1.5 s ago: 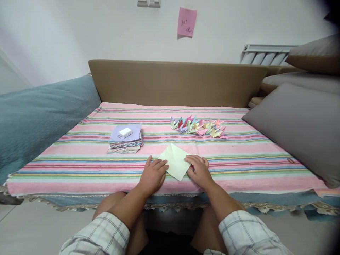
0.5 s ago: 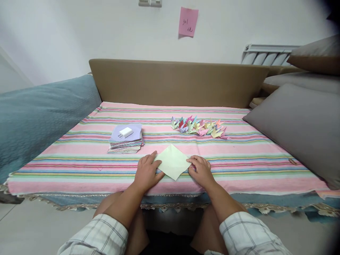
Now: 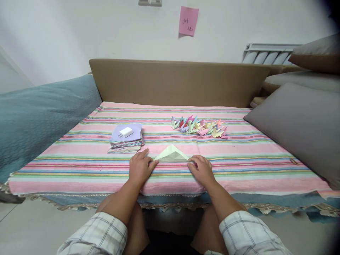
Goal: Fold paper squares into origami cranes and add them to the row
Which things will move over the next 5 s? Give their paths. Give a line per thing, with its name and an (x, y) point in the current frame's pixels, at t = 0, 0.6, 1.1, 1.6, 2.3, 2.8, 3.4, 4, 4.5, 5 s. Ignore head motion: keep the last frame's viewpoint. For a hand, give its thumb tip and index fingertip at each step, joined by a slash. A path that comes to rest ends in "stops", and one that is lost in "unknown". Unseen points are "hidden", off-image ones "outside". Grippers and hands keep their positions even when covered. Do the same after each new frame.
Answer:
light green origami paper: (172, 154) (172, 154) (172, 154) (172, 155) (172, 154) (173, 154) (173, 166) (173, 161) (174, 153) (171, 164)
left hand: (157, 161)/(153, 162) (162, 162)/(161, 155) (180, 184)/(181, 166) (175, 183)/(174, 168) (158, 163)/(156, 157) (155, 162)/(157, 162) (155, 171)/(162, 164) (163, 169)/(164, 160) (159, 159)/(157, 162) (160, 155)/(158, 159)
right hand: (190, 164)/(188, 161) (189, 159)/(191, 158) (186, 161)/(186, 156) (190, 161)/(187, 159) (190, 162)/(189, 156) (191, 162)/(188, 160) (188, 165)/(187, 165) (188, 170)/(183, 160) (190, 160)/(190, 156) (183, 162)/(180, 157)

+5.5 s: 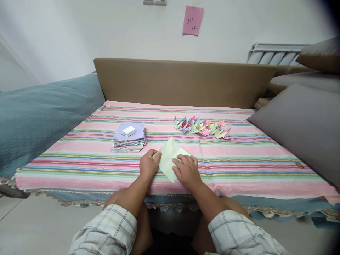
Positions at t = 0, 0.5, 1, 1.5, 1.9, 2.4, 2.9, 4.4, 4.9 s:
light green origami paper: (171, 159) (171, 159) (173, 165) (173, 167) (173, 166) (173, 165) (174, 166) (172, 170) (172, 170)
left hand: (160, 153)/(159, 156) (167, 163)/(165, 155) (173, 179)/(170, 168) (165, 171)/(169, 165) (162, 173)/(168, 158) (167, 171)/(169, 159) (168, 171)/(170, 159) (167, 164)/(170, 163) (168, 169)/(172, 160)
right hand: (173, 167)/(172, 161) (173, 167)/(171, 161) (176, 165)/(174, 163) (175, 168)/(171, 165) (172, 172)/(170, 167) (178, 170)/(175, 167) (190, 159)/(187, 148) (178, 166)/(175, 165) (179, 168)/(174, 164)

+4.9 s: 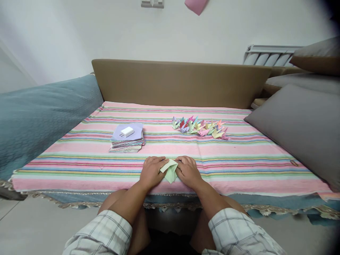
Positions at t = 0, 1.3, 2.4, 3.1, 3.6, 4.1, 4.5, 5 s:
left hand: (166, 169)/(170, 160) (171, 179)/(171, 162) (172, 181)/(175, 178) (155, 164)/(162, 161) (157, 168)/(164, 160) (163, 164)/(162, 164) (168, 167)/(170, 165) (170, 169)/(172, 167)

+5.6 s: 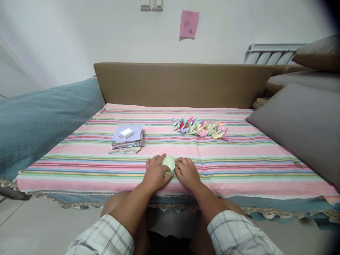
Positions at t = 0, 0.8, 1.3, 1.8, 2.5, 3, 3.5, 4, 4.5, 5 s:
light green origami paper: (169, 164) (170, 165) (170, 165) (171, 162) (175, 164) (175, 163) (174, 162) (176, 161) (176, 161) (173, 166)
left hand: (173, 176)/(170, 173) (173, 178)/(170, 165) (170, 173)/(166, 172) (171, 172)/(177, 166) (175, 173)/(175, 167) (175, 171)/(173, 170) (176, 171)/(176, 173) (177, 170)/(179, 167) (180, 174)/(180, 168) (170, 167)/(168, 168)
right hand: (176, 168)/(173, 166) (177, 168)/(174, 167) (177, 168)/(175, 168) (177, 167)/(175, 168) (181, 168)/(177, 166) (178, 170)/(176, 169) (178, 170)/(176, 169) (183, 168)/(179, 160) (182, 160)/(181, 161) (182, 162)/(182, 160)

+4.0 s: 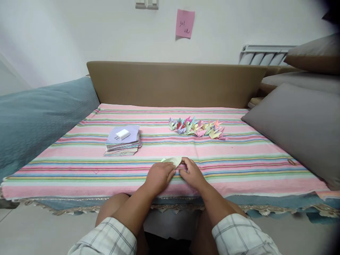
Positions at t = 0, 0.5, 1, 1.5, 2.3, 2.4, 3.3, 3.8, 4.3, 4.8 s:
light green origami paper: (174, 161) (174, 162) (171, 167) (170, 166) (166, 167) (166, 167) (166, 167) (167, 167) (170, 166) (171, 165)
left hand: (175, 171)/(177, 168) (178, 175)/(178, 169) (168, 168)/(166, 169) (166, 168)/(163, 171) (163, 174)/(159, 176) (163, 174)/(159, 174) (165, 177)/(165, 168) (166, 174)/(165, 171) (167, 171)/(166, 159) (169, 171)/(168, 168)
right hand: (181, 169)/(177, 161) (180, 160)/(179, 162) (180, 162)/(179, 161) (180, 163)/(178, 155) (178, 172)/(171, 165) (178, 172)/(171, 165) (176, 172)/(171, 165) (173, 174)/(172, 165) (174, 168)/(174, 159) (176, 165)/(177, 161)

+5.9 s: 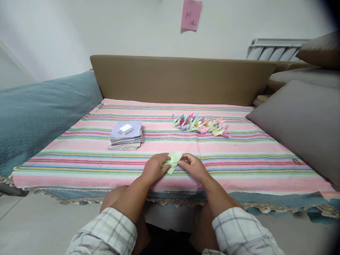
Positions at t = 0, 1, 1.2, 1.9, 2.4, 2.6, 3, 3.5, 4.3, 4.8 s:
left hand: (169, 165)/(171, 159) (175, 164)/(176, 161) (175, 164)/(175, 160) (174, 165)/(173, 166) (171, 165)/(169, 167) (170, 164)/(168, 167) (169, 164)/(164, 167) (172, 166)/(175, 164) (180, 181)/(183, 168) (179, 181)/(181, 166)
right hand: (179, 162)/(179, 159) (178, 162)/(181, 153) (179, 160)/(182, 152) (181, 159)/(181, 160) (181, 160)/(182, 162) (181, 161)/(182, 163) (181, 162)/(182, 164) (180, 162)/(181, 161) (185, 163)/(183, 164) (183, 162)/(183, 163)

